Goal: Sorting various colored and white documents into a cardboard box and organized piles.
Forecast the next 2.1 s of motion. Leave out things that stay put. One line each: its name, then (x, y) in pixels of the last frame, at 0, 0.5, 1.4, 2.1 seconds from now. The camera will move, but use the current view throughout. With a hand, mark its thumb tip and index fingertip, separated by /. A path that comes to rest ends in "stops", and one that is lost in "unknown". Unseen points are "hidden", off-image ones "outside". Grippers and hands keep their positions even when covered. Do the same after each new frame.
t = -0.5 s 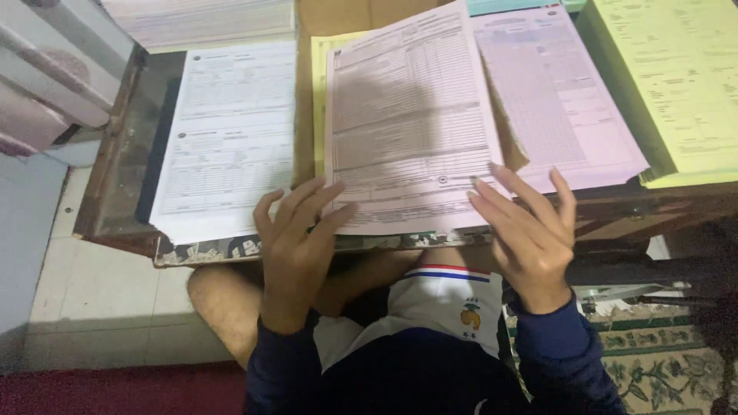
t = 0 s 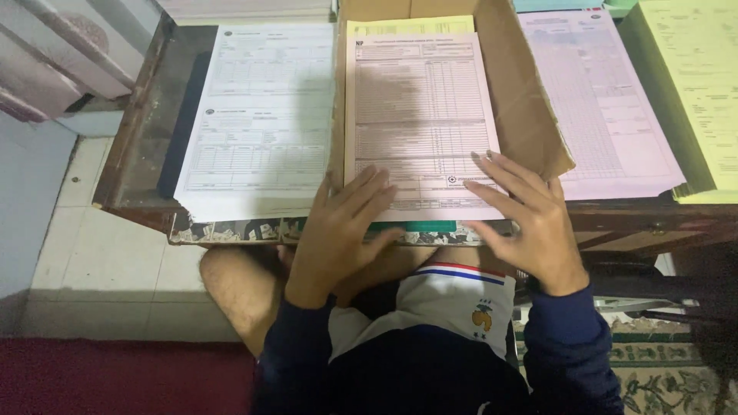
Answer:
pink printed form: (417, 121) (412, 106) (400, 104) (400, 104)
white printed form: (264, 113) (264, 113) (242, 123) (318, 161)
left hand: (402, 232)/(396, 189) (385, 198)/(382, 176) (208, 229)/(211, 204) (333, 275)/(333, 272)
right hand: (464, 224)/(467, 189) (464, 194)/(466, 174) (297, 219)/(262, 184) (362, 210)/(353, 220)

